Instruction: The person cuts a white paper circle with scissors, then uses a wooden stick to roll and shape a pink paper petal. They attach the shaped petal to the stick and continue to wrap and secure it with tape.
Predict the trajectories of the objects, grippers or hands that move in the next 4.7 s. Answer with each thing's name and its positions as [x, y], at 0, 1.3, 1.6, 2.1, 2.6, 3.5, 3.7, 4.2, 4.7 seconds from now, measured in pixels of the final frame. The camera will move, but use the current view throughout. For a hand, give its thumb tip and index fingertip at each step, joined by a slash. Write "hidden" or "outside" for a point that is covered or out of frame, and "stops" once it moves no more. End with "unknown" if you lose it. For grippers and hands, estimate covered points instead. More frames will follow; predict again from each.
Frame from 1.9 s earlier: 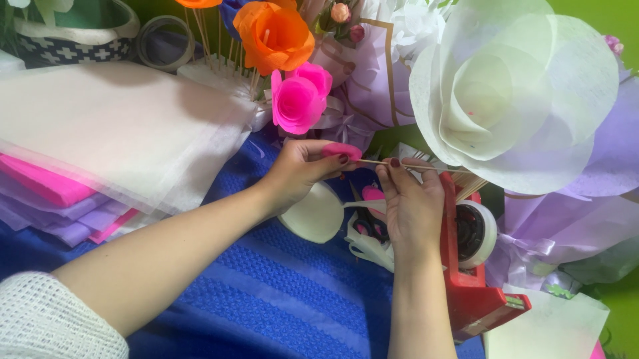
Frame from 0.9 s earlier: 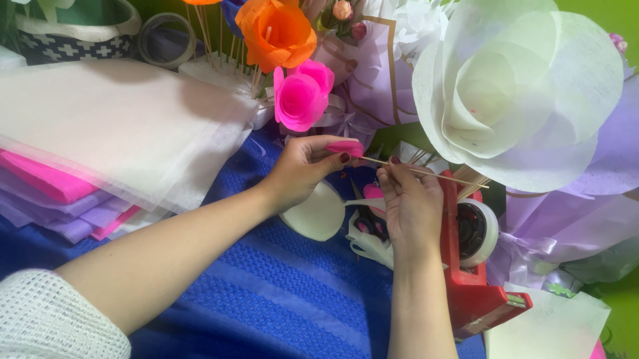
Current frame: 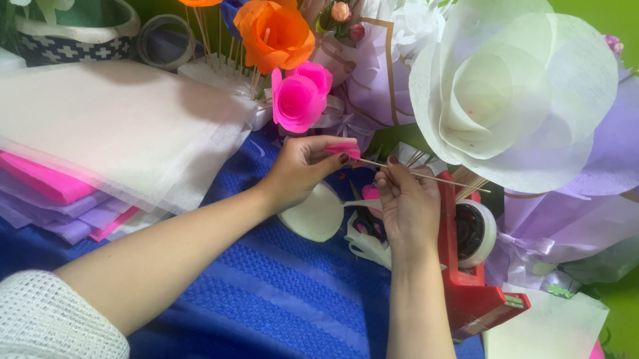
pink paper petal: [343, 150] [337, 146] [337, 147] [342, 152] [347, 162] [338, 161] [340, 164] [352, 169] [354, 170]
left hand: [353, 155]/[359, 141] [348, 147]/[354, 137] [348, 145]/[354, 137] [333, 139]/[358, 143] [336, 154]/[361, 155] [348, 164]/[356, 158] [349, 166]/[358, 159] [347, 168]/[355, 164] [340, 168]/[355, 164]
right hand: [391, 158]/[402, 171] [395, 158]/[405, 156] [396, 158]/[405, 158] [394, 162]/[403, 161] [393, 163]/[402, 165] [392, 163]/[403, 156] [393, 163]/[402, 160] [395, 164]/[405, 162] [396, 166]/[406, 165]

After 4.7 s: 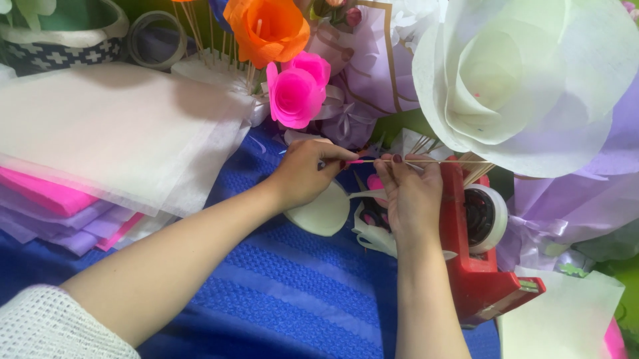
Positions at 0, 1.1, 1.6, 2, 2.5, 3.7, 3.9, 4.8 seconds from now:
thin wooden stick: [411, 162] [423, 171] [436, 172] [442, 177] [447, 175] [431, 175] [428, 176] [431, 192]
pink paper petal: [355, 162] [355, 163] [360, 164] [364, 168] [364, 166] [371, 172] [375, 173] hidden
left hand: [341, 160]/[356, 155] [341, 159]/[360, 149] [346, 161]/[365, 150] [348, 166]/[368, 154] [350, 165]/[368, 153] [364, 160]/[363, 166] [369, 165]/[365, 175] [382, 201]/[365, 215]
right hand: [399, 155]/[409, 153] [447, 198]/[437, 239] [541, 261]/[553, 251] [531, 300]/[554, 297] [528, 305]/[546, 297] [386, 172]/[381, 158] [388, 176]/[385, 161] [385, 195]/[386, 175]

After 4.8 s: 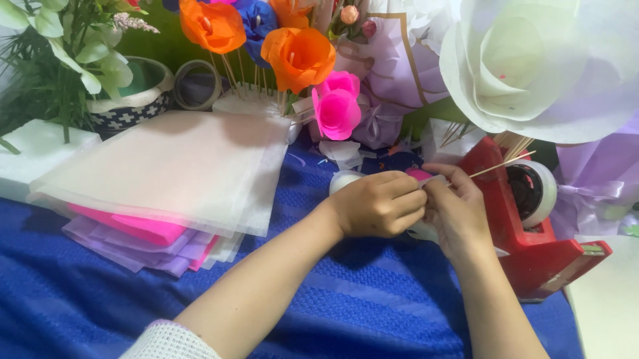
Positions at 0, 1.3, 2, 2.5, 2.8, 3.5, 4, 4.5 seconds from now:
thin wooden stick: [471, 176] [477, 161] [511, 181] [510, 188] [499, 194] [501, 217] [480, 208] [487, 214]
pink paper petal: hidden [422, 175] [414, 174] [421, 175] [414, 175] [419, 175] [406, 167] [415, 165]
white paper circle: [344, 183] [344, 183] [344, 183] [344, 183] [344, 183] [344, 183] [393, 172] [408, 154]
left hand: [427, 191]/[412, 207] [418, 175]/[419, 175] [409, 165]/[413, 181] [412, 170]/[414, 176] [406, 161]/[407, 184] [348, 180]/[350, 173] [373, 142]/[381, 149] [375, 139]/[382, 142]
right hand: [425, 186]/[422, 167] [434, 170]/[422, 175] [431, 170]/[428, 182] [457, 170]/[432, 175] [423, 174]/[421, 180] [442, 175]/[434, 195] [431, 176]/[417, 177] [440, 177]/[427, 171]

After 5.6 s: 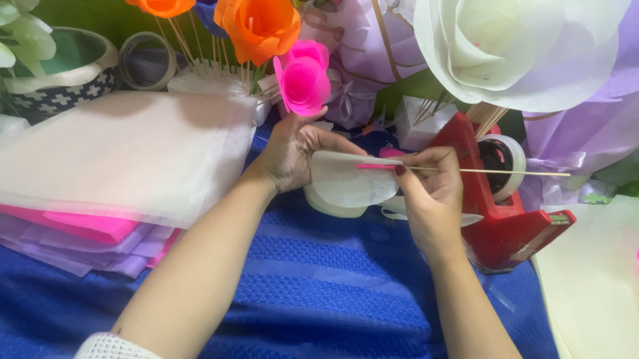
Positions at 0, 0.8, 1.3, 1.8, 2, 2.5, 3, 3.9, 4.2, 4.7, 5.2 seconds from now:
thin wooden stick: [463, 171] [447, 162] [444, 158] [422, 137] [455, 155] [447, 159] [445, 162] [461, 150] [459, 165] [465, 164] [481, 170]
pink paper petal: [376, 167] [367, 177] [369, 173] [367, 156] [368, 171] [368, 171] [370, 174] [379, 174] [388, 172] [405, 169] [400, 173]
white paper circle: [354, 179] [338, 195] [342, 192] [346, 180] [343, 190] [343, 191] [346, 192] [347, 183] [353, 182] [364, 180] [374, 177]
left hand: [325, 110]/[361, 152] [363, 185]/[364, 175] [371, 182]/[370, 170] [366, 163]/[369, 161] [366, 178]/[371, 177] [365, 178]/[370, 178] [370, 181]/[372, 180] [387, 174]/[394, 167] [389, 169]/[388, 173] [393, 158]/[384, 173] [396, 173]/[405, 171]
right hand: [399, 167]/[418, 160] [379, 174]/[385, 168] [376, 174]/[384, 161] [540, 167]/[538, 173] [566, 186]/[550, 197] [577, 213]/[573, 231] [555, 231]/[548, 239] [408, 169]/[406, 158] [409, 172]/[422, 139] [423, 178]/[420, 152] [413, 177]/[405, 164]

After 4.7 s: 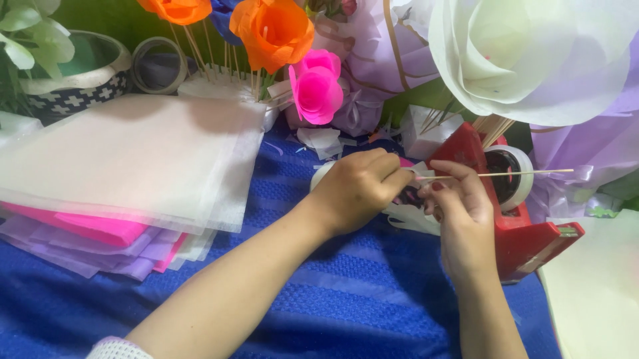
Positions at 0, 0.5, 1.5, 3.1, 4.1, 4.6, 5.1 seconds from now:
thin wooden stick: [477, 175] [494, 182] [483, 202] [476, 161] [471, 166] [475, 167] [468, 170]
pink paper petal: [416, 178] [411, 182] [392, 191] [390, 156] hidden hidden [385, 162]
white paper circle: [376, 188] [386, 186] [389, 180] [372, 148] [374, 150] [372, 152] [370, 154]
left hand: [405, 167]/[395, 182] [407, 183]/[416, 180] [397, 176]/[402, 191] [384, 151]/[386, 153] [385, 155]/[385, 157] [381, 155]/[385, 158] [380, 156]/[381, 162]
right hand: [434, 187]/[431, 161] [424, 186]/[416, 173] [421, 189]/[412, 195] [574, 238]/[564, 251] unknown

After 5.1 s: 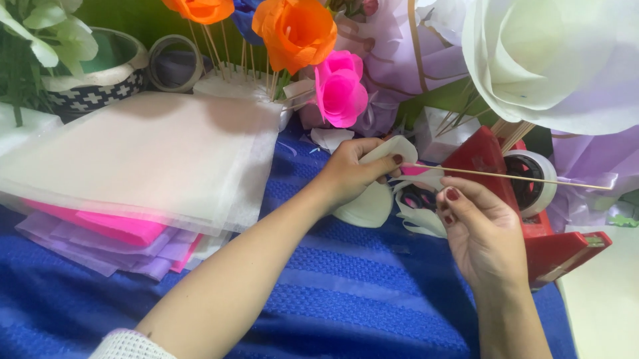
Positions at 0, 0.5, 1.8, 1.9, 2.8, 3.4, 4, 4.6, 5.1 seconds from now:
thin wooden stick: [491, 175] [492, 174] [494, 196] [500, 200] [525, 204] [528, 222] [521, 227] [513, 221] [538, 232]
pink paper petal: [405, 165] [417, 173] hidden hidden [427, 187] [444, 180] [433, 182] [422, 184] hidden
white paper circle: [389, 156] [399, 167] [432, 211] [438, 218] [414, 194] [432, 154] [409, 180] [408, 172] [434, 169]
left hand: [400, 158]/[401, 164] [411, 168]/[412, 165] [430, 196]/[437, 197] [442, 209]/[438, 207] [424, 175]/[427, 183] [394, 130]/[394, 121] [416, 161]/[412, 159] [416, 185]/[429, 159] [380, 143]/[381, 140]
right hand: [449, 195]/[446, 180] [438, 173]/[461, 164] [452, 193]/[459, 170] [455, 196]/[462, 174] [456, 185]/[450, 191] [468, 186]/[457, 200] [458, 190]/[448, 193] [457, 192]/[444, 196] [492, 191]/[477, 190]

